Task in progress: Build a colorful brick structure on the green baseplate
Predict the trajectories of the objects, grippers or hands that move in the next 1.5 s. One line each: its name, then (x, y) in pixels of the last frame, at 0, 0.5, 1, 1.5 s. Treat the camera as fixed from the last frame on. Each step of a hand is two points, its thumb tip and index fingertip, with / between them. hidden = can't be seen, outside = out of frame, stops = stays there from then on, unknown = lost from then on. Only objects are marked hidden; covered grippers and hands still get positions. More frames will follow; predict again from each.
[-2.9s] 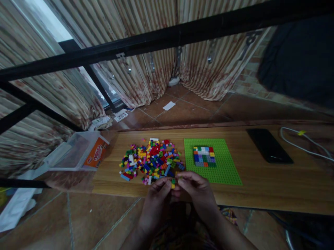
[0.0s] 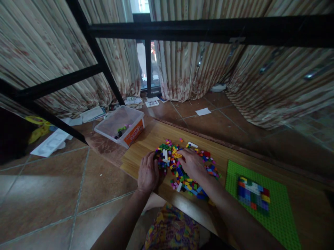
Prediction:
small yellow and pink brick piece: hidden (194, 154) (201, 155) (213, 160)
right hand: (180, 157)/(176, 155) (197, 154)/(194, 150) (204, 152)/(197, 150) (213, 160)/(207, 154)

